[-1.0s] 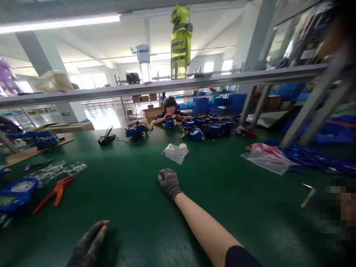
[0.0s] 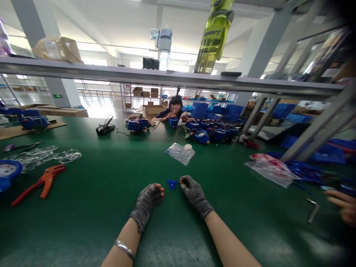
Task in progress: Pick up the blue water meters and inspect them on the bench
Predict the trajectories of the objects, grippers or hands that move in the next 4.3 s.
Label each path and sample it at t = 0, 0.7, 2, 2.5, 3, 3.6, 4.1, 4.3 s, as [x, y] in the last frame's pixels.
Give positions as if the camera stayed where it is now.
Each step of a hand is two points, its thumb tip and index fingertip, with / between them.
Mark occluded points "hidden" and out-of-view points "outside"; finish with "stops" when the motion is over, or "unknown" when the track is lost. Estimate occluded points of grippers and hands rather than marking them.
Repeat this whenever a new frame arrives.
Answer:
blue water meter: hidden hidden hidden [193, 222] [164, 211] [163, 210] stops
left hand: [157, 185]/[158, 186] [187, 217]/[183, 200] [162, 178]/[159, 176] [186, 200]/[182, 188] [159, 189]/[157, 180] [159, 188]/[157, 179] stops

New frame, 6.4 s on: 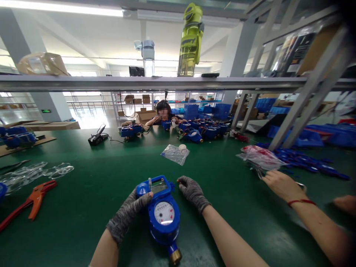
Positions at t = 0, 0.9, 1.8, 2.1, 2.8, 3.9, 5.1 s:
blue water meter: hidden [161, 210] [163, 212] [156, 213] [156, 214] [154, 213] [150, 216]
right hand: [181, 185]/[178, 181] [185, 183]/[183, 183] [171, 185]/[171, 185] [151, 204]/[149, 205] [151, 204]/[147, 201] [172, 187]/[167, 183] [170, 192]/[169, 192]

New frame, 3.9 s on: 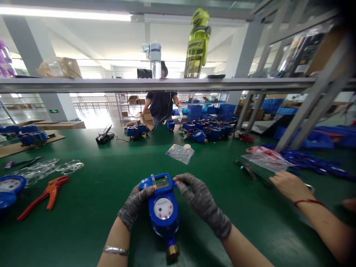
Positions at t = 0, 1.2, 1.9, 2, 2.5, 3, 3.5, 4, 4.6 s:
blue water meter: [162, 206] [158, 209] [159, 209] [159, 209] [159, 210] [167, 216] [170, 218] [178, 247] [176, 237]
left hand: [155, 186]/[158, 180] [156, 186]/[155, 177] [156, 186]/[154, 176] [155, 186]/[154, 176] [157, 190]/[152, 177] [162, 204]/[162, 188] [162, 199]/[163, 197] [166, 213]/[174, 213] [165, 207]/[171, 206]
right hand: [179, 182]/[175, 179] [177, 188]/[175, 188] [174, 186]/[171, 186] [171, 186]/[168, 189] [182, 182]/[180, 181] [181, 182]/[182, 183] [184, 177]/[184, 179] [206, 222]/[203, 220] [205, 221]/[198, 217]

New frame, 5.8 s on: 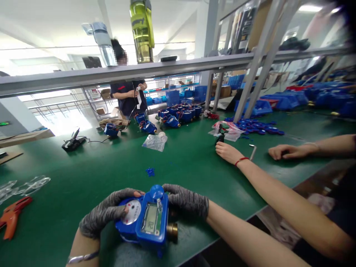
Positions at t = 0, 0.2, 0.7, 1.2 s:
blue water meter: [145, 219] [145, 224] [52, 217] [17, 216]
left hand: [127, 211]/[137, 197] [130, 253]/[133, 204] [52, 232]/[19, 236] [41, 219]/[2, 223]
right hand: [166, 202]/[159, 195] [164, 200]/[158, 198] [168, 184]/[167, 183] [168, 186]/[166, 184]

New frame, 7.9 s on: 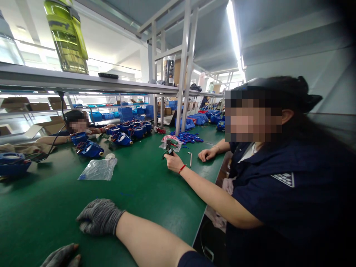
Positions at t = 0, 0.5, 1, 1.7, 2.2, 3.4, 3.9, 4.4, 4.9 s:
right hand: [79, 229]/[78, 218] [91, 199]/[90, 194] [93, 195]/[94, 189] [88, 204]/[87, 196] [95, 200]/[92, 196] [160, 163]/[153, 164] [96, 207]/[95, 207] [97, 208]/[93, 209] [94, 213]/[89, 215]

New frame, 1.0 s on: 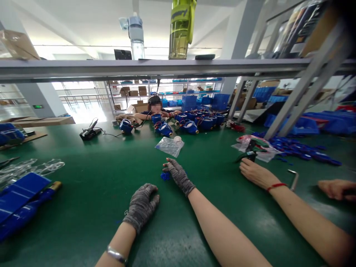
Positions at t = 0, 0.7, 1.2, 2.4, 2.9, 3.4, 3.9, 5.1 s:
right hand: [168, 163]/[167, 160] [164, 168]/[162, 162] [168, 167]/[166, 164] [237, 165]/[226, 162] [168, 173]/[166, 172] [168, 174]/[165, 173] [166, 176]/[163, 175] [171, 174]/[167, 174]

